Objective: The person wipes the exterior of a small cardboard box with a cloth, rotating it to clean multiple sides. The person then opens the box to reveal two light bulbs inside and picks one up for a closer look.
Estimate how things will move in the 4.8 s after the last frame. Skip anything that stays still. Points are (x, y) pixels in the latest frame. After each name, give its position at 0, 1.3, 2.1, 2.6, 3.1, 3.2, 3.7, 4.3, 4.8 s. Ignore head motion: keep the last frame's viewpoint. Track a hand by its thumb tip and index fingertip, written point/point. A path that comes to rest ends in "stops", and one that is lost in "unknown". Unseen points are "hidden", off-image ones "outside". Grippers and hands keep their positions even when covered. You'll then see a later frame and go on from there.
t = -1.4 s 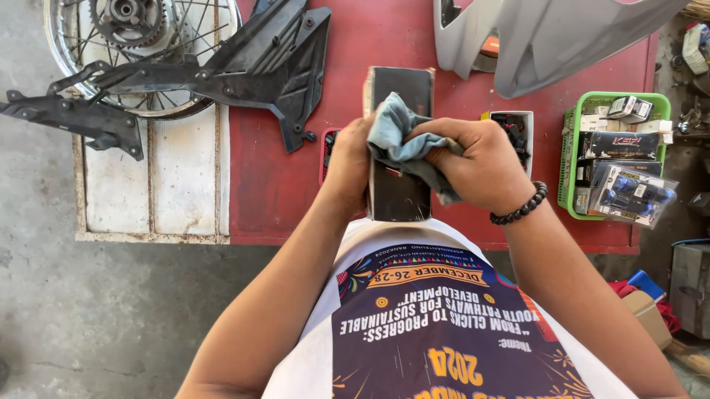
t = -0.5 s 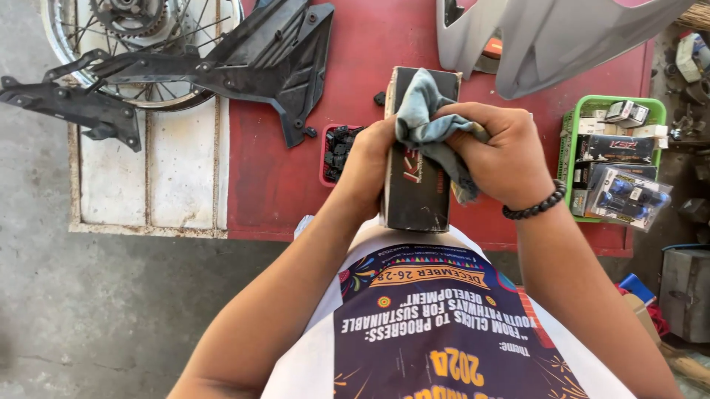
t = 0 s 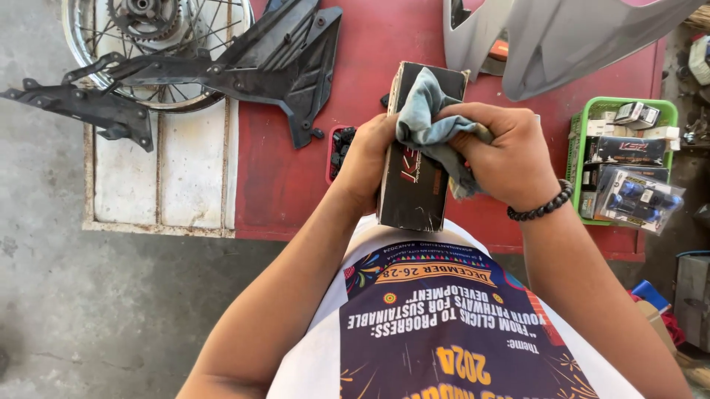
black cardboard box with red logo: (422, 146) (416, 147) (376, 123) (408, 143) (383, 127) (388, 121) (406, 134) (403, 148) (406, 148)
light blue cloth: (429, 120) (427, 109) (387, 175) (409, 119) (387, 166) (388, 138) (406, 108) (404, 131) (405, 142)
left hand: (411, 115)/(418, 128) (402, 114)/(405, 130) (346, 97)/(372, 96) (390, 108)/(401, 125) (366, 97)/(379, 114) (367, 83)/(381, 111) (383, 105)/(393, 123) (384, 110)/(400, 127) (379, 104)/(408, 126)
right hand: (451, 133)/(438, 122) (451, 121)/(434, 107) (425, 185)/(396, 175) (442, 135)/(419, 123) (428, 172)/(396, 157) (423, 147)/(395, 132) (435, 120)/(413, 104) (430, 143)/(409, 130) (420, 155)/(415, 142)

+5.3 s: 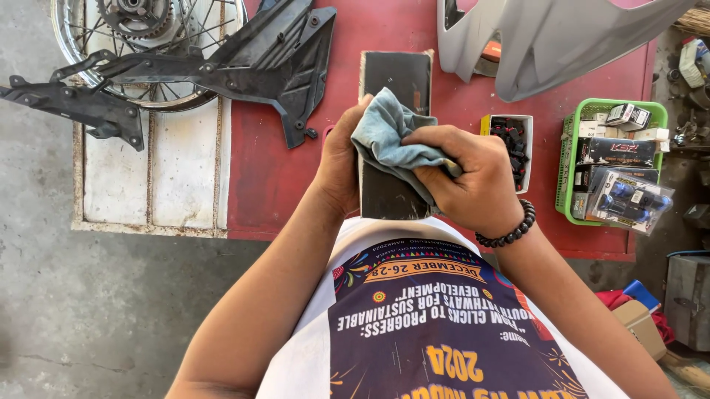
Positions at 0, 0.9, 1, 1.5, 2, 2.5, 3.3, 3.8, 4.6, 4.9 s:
black cardboard box with red logo: (395, 135) (401, 143) (400, 144) (409, 139) (396, 139) (432, 153) (509, 169) (522, 179) (638, 193) (654, 181)
light blue cloth: (393, 139) (398, 134) (396, 136) (408, 128) (405, 155) (445, 133) (529, 149) (548, 156) (682, 158) (700, 147)
left hand: (360, 95)/(397, 115) (371, 105)/(405, 121) (372, 102)/(405, 120) (382, 104)/(405, 118) (374, 97)/(397, 112) (409, 118)/(428, 133) (495, 132)/(506, 152) (502, 146)/(515, 160) (625, 167)/(633, 178) (643, 147)/(652, 164)
right hand: (412, 154)/(405, 143) (414, 152)/(409, 139) (413, 155)/(405, 140) (426, 158)/(419, 144) (423, 177)/(416, 162) (452, 163)/(449, 139) (526, 182)/(534, 157) (547, 181)/(554, 161) (687, 183)/(691, 165) (704, 175)/(706, 160)

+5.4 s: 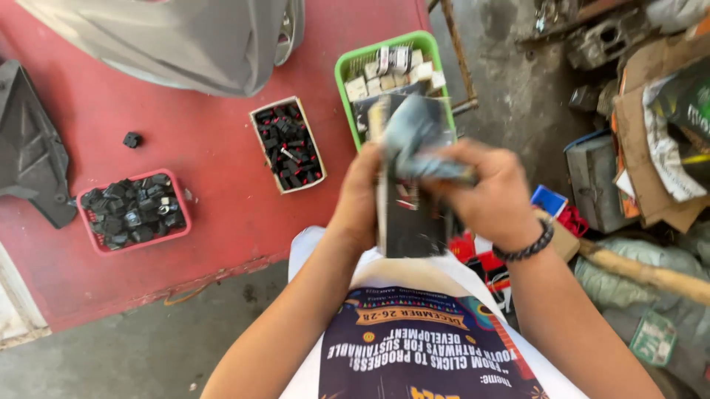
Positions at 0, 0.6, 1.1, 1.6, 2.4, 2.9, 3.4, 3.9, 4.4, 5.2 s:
black cardboard box with red logo: (412, 175) (423, 181) (430, 160) (448, 178) (413, 184) (361, 178) (352, 172) (332, 164) (347, 171) (338, 168)
light blue cloth: (418, 144) (438, 136) (435, 143) (456, 133) (413, 111) (350, 127) (333, 236) (314, 196) (315, 162) (323, 216)
left hand: (382, 153)/(393, 157) (399, 141)/(421, 153) (393, 121)/(416, 127) (420, 136)/(424, 149) (376, 139)/(409, 145) (321, 149)/(361, 154) (307, 143)/(338, 135) (272, 138)/(328, 127) (287, 145)/(332, 134) (285, 142)/(320, 135)
right hand: (417, 182)/(421, 163) (445, 172)/(446, 158) (445, 173)/(454, 162) (455, 167)/(472, 160) (433, 149)/(433, 126) (369, 150)/(390, 139) (367, 258)/(366, 246) (354, 221)/(332, 195) (329, 196)/(337, 176) (338, 246)/(339, 229)

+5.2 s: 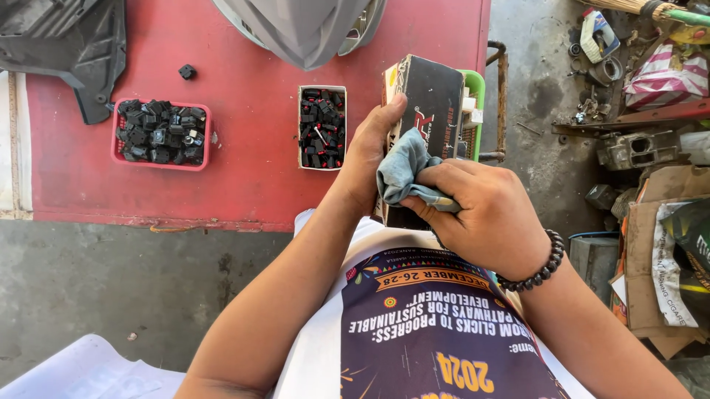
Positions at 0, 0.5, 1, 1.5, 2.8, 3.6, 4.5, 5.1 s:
black cardboard box with red logo: (420, 143) (421, 144) (418, 140) (421, 146) (440, 159) (431, 154) (439, 155) (422, 148)
light blue cloth: (408, 172) (408, 173) (413, 160) (418, 163) (492, 98) (400, 197) (407, 198) (388, 200)
left hand: (391, 101)/(413, 111) (391, 102)/(414, 114) (389, 103)/(409, 112) (391, 105)/(414, 112) (412, 102)/(451, 131) (394, 100)/(431, 109) (399, 99)/(443, 114) (377, 91)/(420, 102)
right hand: (410, 202)/(418, 187) (410, 204)/(420, 189) (415, 200)/(420, 173) (444, 200)/(425, 162) (508, 137)/(498, 88) (444, 218)/(409, 194) (450, 221)/(421, 192) (429, 220)/(399, 197)

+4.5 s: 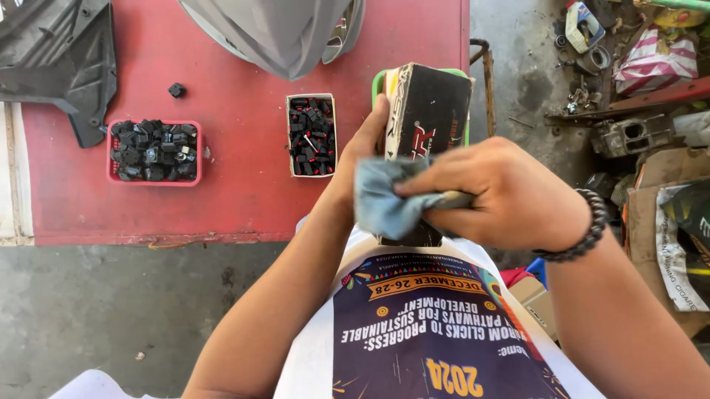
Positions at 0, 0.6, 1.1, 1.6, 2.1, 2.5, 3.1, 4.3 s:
black cardboard box with red logo: (423, 154) (406, 147) (394, 143) (410, 154) (408, 155) (411, 159) (398, 154) (406, 157)
light blue cloth: (392, 198) (373, 201) (415, 147) (396, 204) (406, 149) (386, 193) (418, 147) (414, 211)
left hand: (379, 100)/(425, 113) (357, 94)/(402, 103) (347, 95)/(392, 116) (366, 104)/(408, 116) (364, 103)/(410, 114) (366, 105)/(416, 115) (344, 102)/(399, 110) (361, 107)/(404, 122)
right hand: (435, 220)/(404, 192) (415, 219)/(383, 198) (444, 159)/(434, 138) (426, 210)/(407, 196) (420, 158)/(415, 135) (419, 214)/(401, 185) (438, 175)/(430, 143) (442, 223)/(429, 211)

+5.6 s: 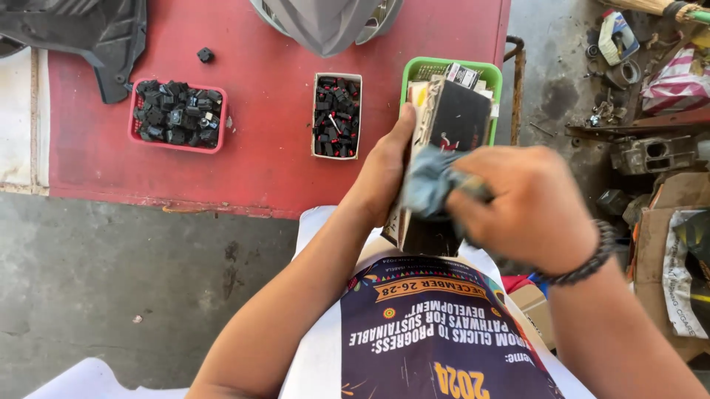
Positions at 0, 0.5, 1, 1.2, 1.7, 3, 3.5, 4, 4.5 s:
black cardboard box with red logo: (442, 166) (383, 163) (412, 172) (415, 170) (415, 169) (444, 167) (413, 167) (448, 179) (442, 181)
light blue cloth: (434, 182) (385, 225) (443, 181) (446, 179) (448, 183) (453, 188) (404, 183) (448, 203) (452, 138)
left hand: (397, 108)/(439, 131) (333, 108)/(373, 115) (374, 122)/(409, 134) (380, 115)/(414, 131) (387, 110)/(413, 135) (414, 111)/(444, 123) (369, 104)/(418, 129) (417, 125)/(454, 140) (410, 124)/(447, 144)
right hand: (456, 201)/(449, 189) (398, 233)/(398, 218) (457, 188)/(451, 176) (461, 188)/(456, 176) (460, 189)/(454, 177) (470, 201)/(464, 184) (424, 198)/(416, 182) (472, 227)/(466, 204) (464, 174)/(465, 145)

